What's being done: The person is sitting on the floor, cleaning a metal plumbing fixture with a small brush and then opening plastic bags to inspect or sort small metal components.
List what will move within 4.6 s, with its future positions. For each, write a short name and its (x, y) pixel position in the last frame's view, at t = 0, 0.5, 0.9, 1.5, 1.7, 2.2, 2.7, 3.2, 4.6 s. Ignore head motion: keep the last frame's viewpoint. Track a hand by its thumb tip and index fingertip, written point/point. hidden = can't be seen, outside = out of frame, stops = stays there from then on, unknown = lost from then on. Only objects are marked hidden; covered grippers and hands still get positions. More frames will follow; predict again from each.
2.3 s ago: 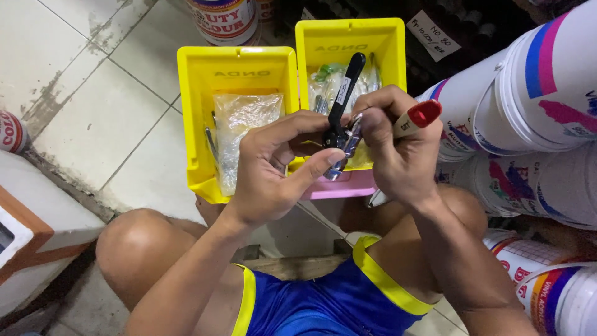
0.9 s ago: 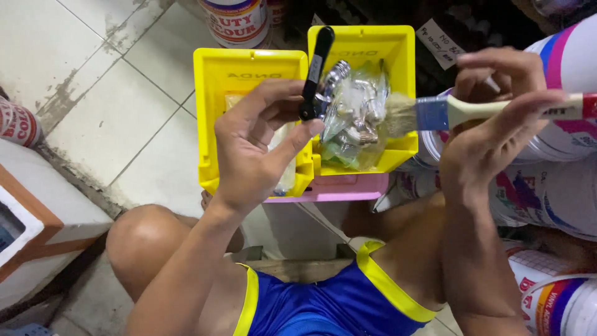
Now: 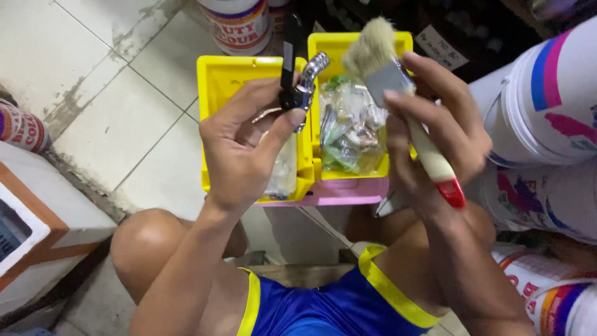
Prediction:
chrome faucet with black lever: (298, 91) (304, 94) (306, 98) (303, 98) (300, 95) (308, 99) (300, 100) (300, 102) (292, 85)
paintbrush with cream and red handle: (409, 117) (372, 163) (390, 149) (388, 151) (378, 158) (394, 143) (380, 154) (377, 154) (370, 159)
left hand: (299, 121)/(295, 84) (309, 126)/(306, 91) (310, 127)/(302, 97) (306, 128)/(300, 94) (304, 126)/(300, 93) (310, 131)/(307, 102) (304, 131)/(301, 102) (304, 133)/(299, 101) (295, 117)/(290, 79)
right hand: (387, 111)/(387, 97) (345, 155)/(341, 149) (351, 141)/(350, 140) (353, 141)/(353, 135) (345, 154)/(341, 147) (363, 138)/(353, 131) (351, 152)/(340, 146) (351, 154)/(345, 125) (341, 158)/(328, 133)

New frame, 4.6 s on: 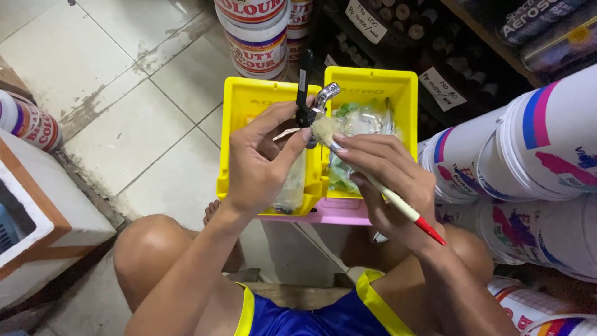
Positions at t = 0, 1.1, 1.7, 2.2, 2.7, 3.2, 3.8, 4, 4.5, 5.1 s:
chrome faucet with black lever: (309, 110) (322, 109) (319, 113) (323, 115) (314, 111) (331, 124) (322, 118) (311, 111) (320, 113) (317, 113)
paintbrush with cream and red handle: (375, 182) (408, 173) (376, 187) (399, 178) (396, 173) (418, 163) (401, 172) (390, 174) (404, 172) (398, 174)
left hand: (309, 139)/(307, 105) (322, 139)/(319, 108) (315, 140)/(312, 116) (320, 143)/(316, 119) (313, 138)/(311, 109) (329, 152)/(329, 124) (318, 138)/(316, 114) (304, 127)/(302, 102) (314, 133)/(315, 106) (311, 130)/(314, 105)
right hand: (348, 179)/(338, 155) (384, 161)/(380, 146) (350, 183)/(337, 165) (369, 169)/(367, 149) (366, 169)/(361, 148) (395, 155)/(394, 129) (379, 162)/(377, 141) (365, 174)/(358, 154) (383, 165)/(381, 142) (376, 166)/(372, 147)

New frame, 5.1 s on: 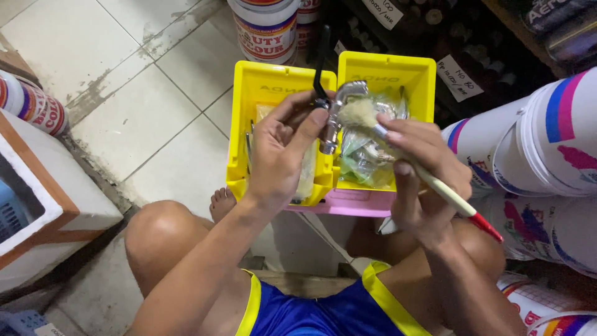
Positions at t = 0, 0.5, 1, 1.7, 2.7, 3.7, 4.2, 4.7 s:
chrome faucet with black lever: (330, 103) (332, 105) (318, 98) (326, 98) (322, 91) (328, 103) stops
paintbrush with cream and red handle: (415, 168) (415, 173) (396, 172) (426, 156) (417, 170) (428, 153) (422, 149) (422, 149)
left hand: (324, 120)/(327, 94) (326, 124)/(331, 96) (310, 112)/(314, 86) (320, 117)/(318, 87) (318, 111)/(309, 83) (325, 125)/(316, 99) (320, 119)/(314, 93) (318, 118)/(313, 91)
right hand: (391, 159)/(388, 139) (393, 160)/(390, 146) (368, 164)/(361, 148) (400, 150)/(397, 129) (380, 172)/(373, 150) (403, 149)/(396, 127) stops

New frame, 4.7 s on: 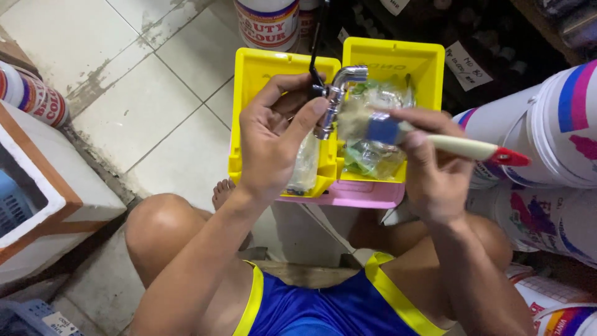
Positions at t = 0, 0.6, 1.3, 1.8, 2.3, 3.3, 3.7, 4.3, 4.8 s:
chrome faucet with black lever: (328, 91) (336, 100) (334, 99) (350, 126) (376, 161) (356, 138) (352, 130) (360, 142) (367, 155)
paintbrush with cream and red handle: (430, 141) (448, 134) (419, 157) (447, 149) (475, 120) (477, 130) (470, 126) (468, 124) (470, 119)
left hand: (322, 110)/(316, 81) (333, 122)/(326, 93) (337, 121)/(323, 96) (338, 142)/(348, 113) (360, 166)/(374, 150) (345, 148)/(356, 124) (343, 144)/(355, 118) (347, 154)/(361, 133) (354, 164)/(368, 148)
right hand: (411, 141)/(399, 119) (438, 135)/(431, 105) (389, 149)/(388, 133) (409, 143)/(410, 116) (459, 114)/(442, 106) (459, 128)/(442, 117) (450, 124)/(436, 112) (460, 118)/(438, 113) (464, 113)/(439, 109)

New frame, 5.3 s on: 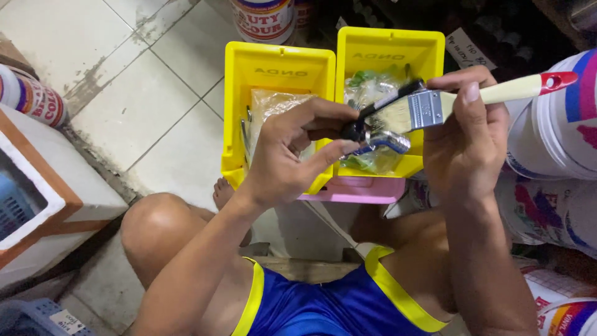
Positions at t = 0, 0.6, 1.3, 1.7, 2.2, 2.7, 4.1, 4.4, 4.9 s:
chrome faucet with black lever: (365, 131) (340, 97) (341, 105) (331, 99) (323, 92) (354, 123) (313, 90) (339, 110) (314, 92)
paintbrush with cream and red handle: (469, 100) (454, 106) (458, 150) (425, 166) (415, 169) (456, 159) (417, 162) (443, 172) (426, 163)
left hand: (351, 154)/(355, 118) (336, 121)/(329, 93) (335, 128)/(335, 97) (334, 124)/(321, 96) (324, 119)/(300, 97) (355, 151)/(336, 129) (322, 114)/(294, 103) (346, 136)/(323, 122) (319, 111)/(299, 97)
right hand: (469, 90)/(441, 90) (459, 95)/(435, 94) (417, 140)/(414, 119) (396, 137)/(393, 127) (372, 149)/(372, 135) (433, 147)/(433, 118) (374, 143)/(373, 128) (414, 157)/(409, 134) (388, 145)/(386, 127)

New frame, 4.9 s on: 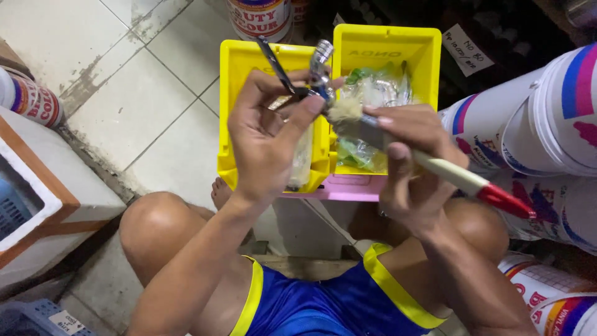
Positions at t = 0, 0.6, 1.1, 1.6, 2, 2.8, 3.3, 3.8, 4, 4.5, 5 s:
chrome faucet with black lever: (311, 89) (314, 89) (348, 107) (330, 93) (329, 91) (312, 98) (329, 117) (319, 113) (329, 118) stops
paintbrush with cream and red handle: (424, 161) (428, 155) (446, 129) (444, 135) (438, 150) (400, 164) (425, 152) (406, 166) (421, 154) (429, 149) (429, 150)
left hand: (316, 108)/(296, 94) (307, 104)/(299, 87) (339, 124)/(337, 96) (319, 107)/(322, 85) (318, 104)/(319, 82) (304, 103)/(316, 73) (326, 114)/(347, 99) (315, 107)/(343, 91) (320, 108)/(348, 85) (327, 111)/(348, 82) (327, 113)/(349, 82)
right hand: (386, 143)/(384, 124) (387, 137)/(383, 121) (423, 124)/(417, 97) (418, 128)/(414, 106) (408, 142)/(402, 120) (351, 167)/(347, 158) (383, 137)/(376, 125) (363, 151)/(356, 141) (383, 140)/(380, 125) (394, 132)/(390, 117) (398, 133)/(397, 116)

